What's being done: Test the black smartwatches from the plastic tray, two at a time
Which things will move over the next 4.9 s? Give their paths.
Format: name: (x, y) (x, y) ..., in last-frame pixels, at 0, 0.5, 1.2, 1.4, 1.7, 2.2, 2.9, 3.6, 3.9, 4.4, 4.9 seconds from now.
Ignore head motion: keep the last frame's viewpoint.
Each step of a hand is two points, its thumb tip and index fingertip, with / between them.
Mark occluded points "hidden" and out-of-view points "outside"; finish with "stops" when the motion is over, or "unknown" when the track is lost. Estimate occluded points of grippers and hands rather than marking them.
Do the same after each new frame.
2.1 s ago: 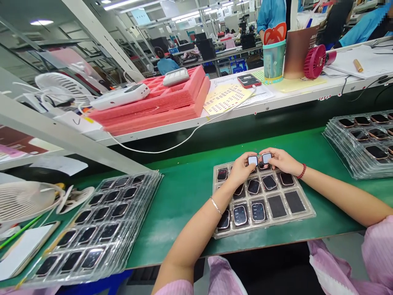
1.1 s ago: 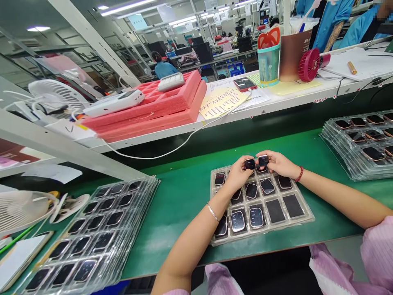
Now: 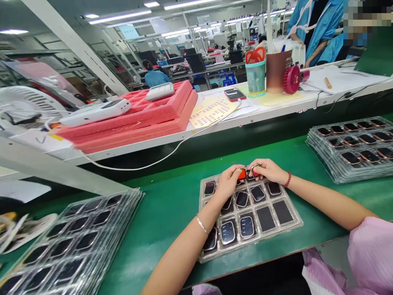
black smartwatch: (256, 171) (256, 170) (255, 169) (256, 169) (255, 168) (253, 170) (254, 169) (254, 168) (254, 170) (253, 170) (253, 164)
left hand: (242, 169)/(246, 169) (245, 173)/(245, 169) (244, 175)/(244, 169) (244, 175)/(244, 168) (243, 176)/(244, 167) (242, 176)/(244, 165) (242, 177)/(244, 164) (242, 175)/(244, 165) (242, 176)/(243, 166) (241, 177)/(244, 167) (243, 179)/(241, 161)
right hand: (251, 171)/(248, 170) (252, 174)/(250, 172) (252, 175)/(249, 170) (253, 176)/(249, 170) (254, 177)/(248, 169) (255, 175)/(247, 168) (254, 174)/(246, 167) (255, 175)/(247, 167) (255, 175)/(247, 167) (256, 175)/(247, 168) (253, 176)/(247, 159)

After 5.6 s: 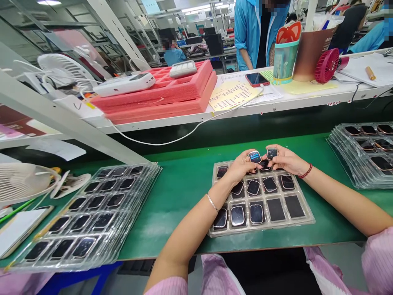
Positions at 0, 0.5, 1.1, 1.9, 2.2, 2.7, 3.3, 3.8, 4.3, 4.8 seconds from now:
black smartwatch: (254, 157) (257, 162) (257, 162) (257, 162) (257, 161) (257, 163) (257, 162) (257, 164) (257, 162) (255, 160)
black smartwatch: (272, 153) (272, 161) stops
right hand: (271, 159)/(267, 150) (269, 168)/(265, 160) (268, 168)/(265, 159) (267, 167)/(264, 161) (268, 168)/(263, 160) (268, 165)/(263, 160) (268, 168)/(263, 161) stops

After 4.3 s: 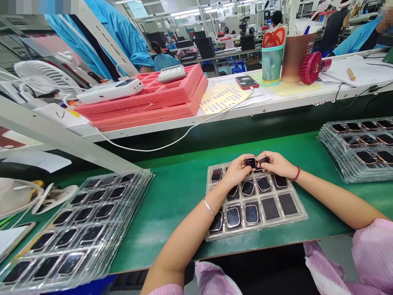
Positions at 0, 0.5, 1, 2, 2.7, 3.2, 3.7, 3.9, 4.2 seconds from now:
black smartwatch: (250, 163) (248, 161) (243, 158) (249, 154) (247, 154) hidden (230, 166) (240, 167) (242, 163)
black smartwatch: (264, 161) (263, 161) (261, 159) (261, 157) (261, 156) (263, 159) hidden hidden (255, 158)
left hand: (251, 170)/(255, 157) (252, 170)/(251, 154) (247, 168)/(246, 153) (254, 163)/(251, 150) (252, 165)/(252, 150) unknown
right hand: (262, 168)/(257, 162) (263, 168)/(256, 161) (261, 164)/(255, 154) (259, 157)/(257, 152) (260, 159)/(257, 153) (264, 158)/(259, 152) unknown

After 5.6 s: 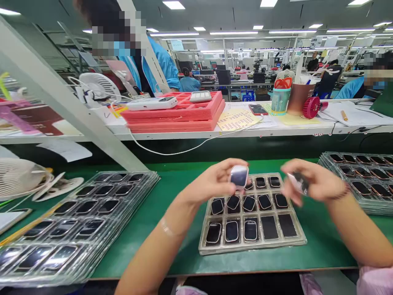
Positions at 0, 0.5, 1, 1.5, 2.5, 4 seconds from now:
black smartwatch: (239, 177) (247, 169) (246, 171) (248, 168) (250, 173) (258, 181)
black smartwatch: (298, 184) (260, 168) (258, 170) (257, 168) (257, 171) (290, 222)
left hand: (235, 197)/(244, 171) (250, 176)/(251, 167) (247, 178)/(250, 168) (248, 171)/(249, 161) (253, 174)/(249, 163) (260, 185)/(262, 184)
right hand: (284, 175)/(270, 163) (259, 172)/(255, 164) (258, 176)/(253, 168) (258, 171)/(253, 161) (258, 173)/(254, 167) (290, 216)/(288, 217)

